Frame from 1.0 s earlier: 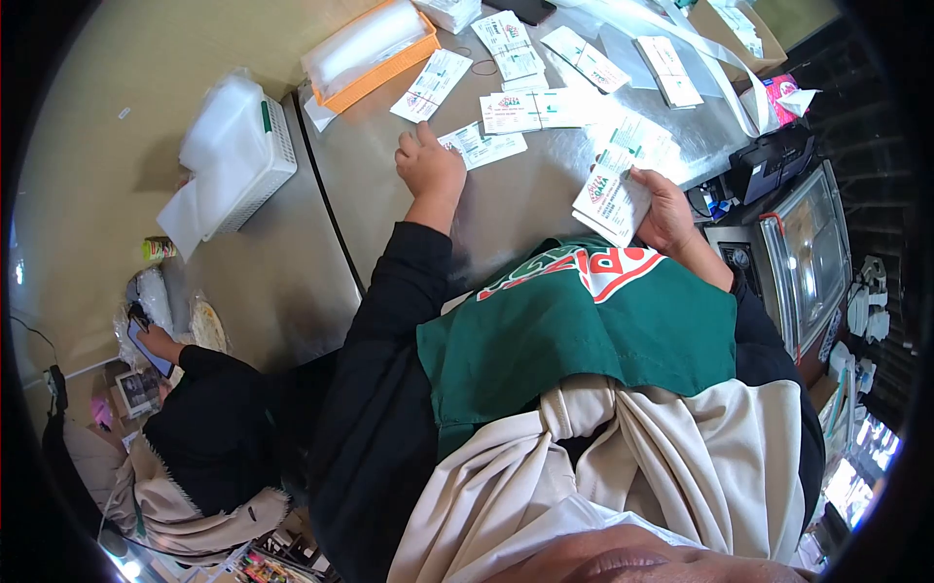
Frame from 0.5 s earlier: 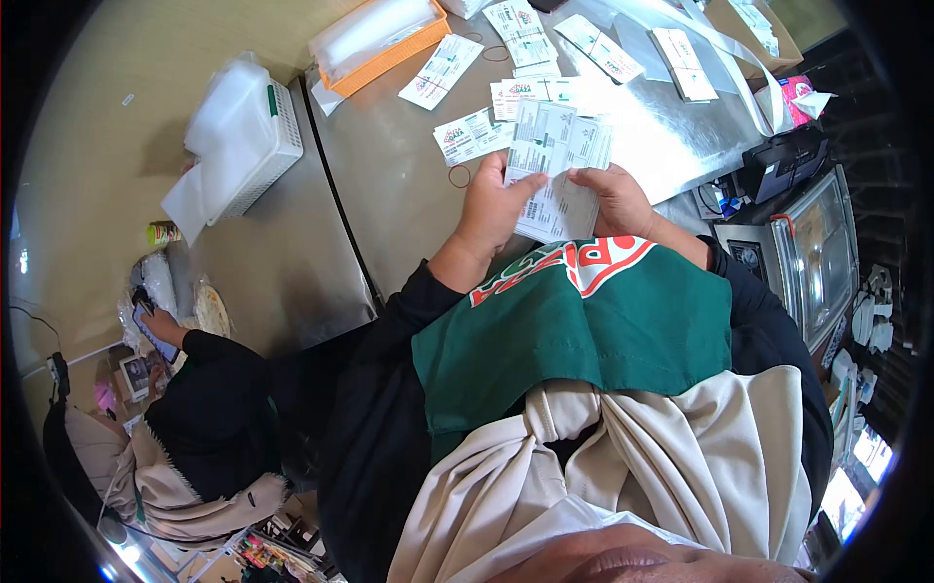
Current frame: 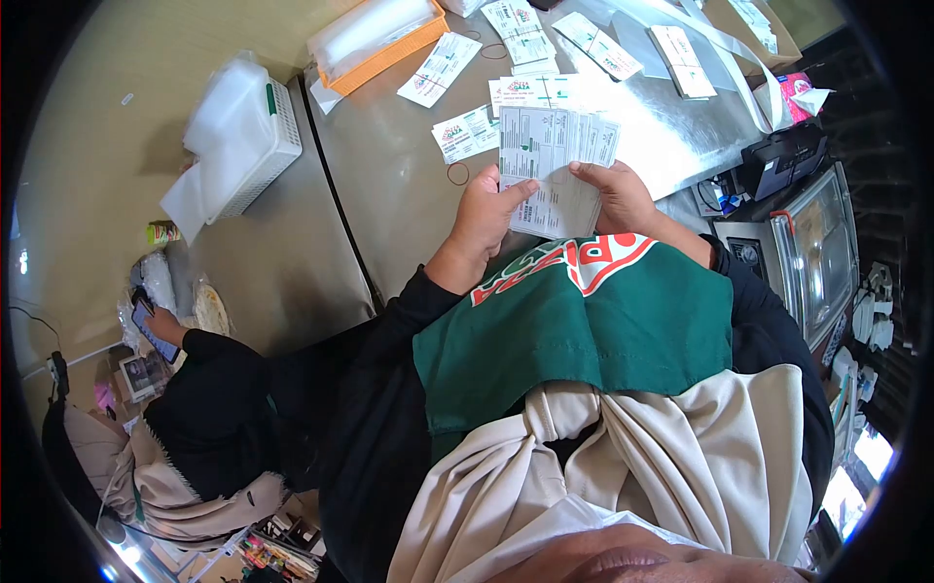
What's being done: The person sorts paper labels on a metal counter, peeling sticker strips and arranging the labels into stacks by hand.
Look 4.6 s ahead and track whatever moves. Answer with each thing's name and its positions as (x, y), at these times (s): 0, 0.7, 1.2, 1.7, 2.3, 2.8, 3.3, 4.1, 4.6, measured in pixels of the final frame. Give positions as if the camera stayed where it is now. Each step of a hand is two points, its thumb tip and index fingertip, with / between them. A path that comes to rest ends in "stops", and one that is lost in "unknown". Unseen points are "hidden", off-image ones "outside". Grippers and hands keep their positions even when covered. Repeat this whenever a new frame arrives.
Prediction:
stack of printed paper labels: (553, 169) (563, 168) (560, 166) (560, 168) (559, 171) (566, 173) (618, 168) (635, 175) (672, 174)
small batch of printed paper labels: hidden hidden hidden hidden hidden hidden (513, 163) (539, 186) (541, 181)
left hand: (535, 182)/(531, 169) (534, 179)/(535, 173) (525, 177)/(528, 165) (529, 180)/(530, 167) (526, 183)/(528, 167) (528, 182)/(530, 168) (490, 187)/(480, 167) (527, 201)/(518, 174) (537, 164)/(534, 157)
right hand: (575, 166)/(559, 149) (586, 163)/(573, 149) (584, 160)/(574, 149) (582, 160)/(572, 146) (580, 164)/(571, 152) (585, 168)/(573, 157) (641, 156)/(622, 143) (655, 173)/(607, 139) (674, 155)/(651, 138)

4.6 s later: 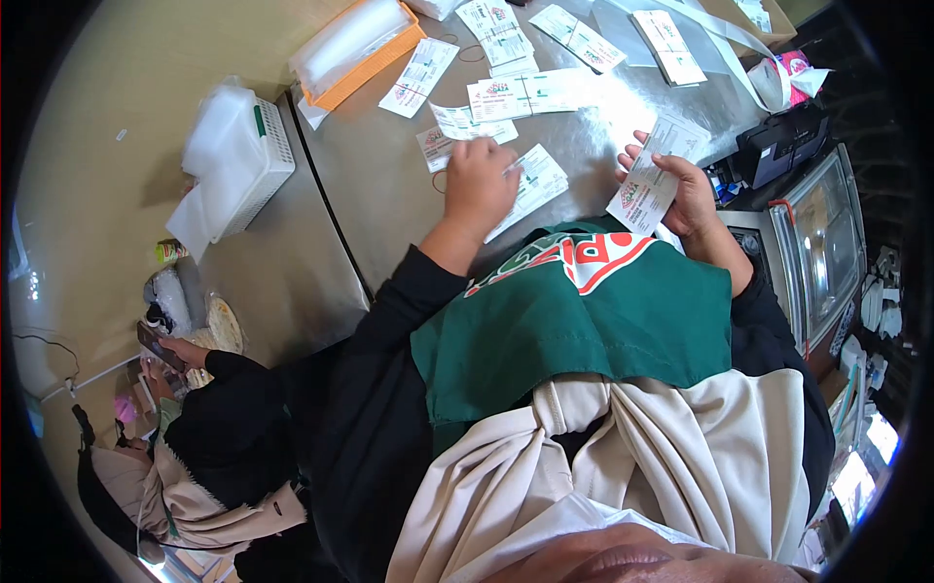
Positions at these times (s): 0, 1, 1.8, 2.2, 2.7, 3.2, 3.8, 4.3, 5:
stack of printed paper labels: (657, 173) (709, 172) (583, 139) (567, 154) (583, 157) (638, 147) (607, 165) (589, 175) (547, 203)
thin rubber band: (471, 52) (451, 38) hidden hidden hidden hidden hidden hidden hidden
left hand: (516, 171)/(513, 164) (458, 57)/(457, 57) (545, 152)/(542, 140) (540, 172)/(539, 172) (544, 172)/(546, 176) (497, 183)/(499, 180) (522, 159)/(516, 144) (552, 152)/(524, 114) (548, 197)/(554, 191)
right hand: (657, 154)/(634, 135) (707, 168)/(685, 145) (581, 142)/(561, 131) (582, 150)/(561, 150) (609, 149)/(590, 145) (655, 135)/(636, 130) (619, 162)/(602, 147) (588, 195)/(561, 175) (558, 219)/(534, 202)

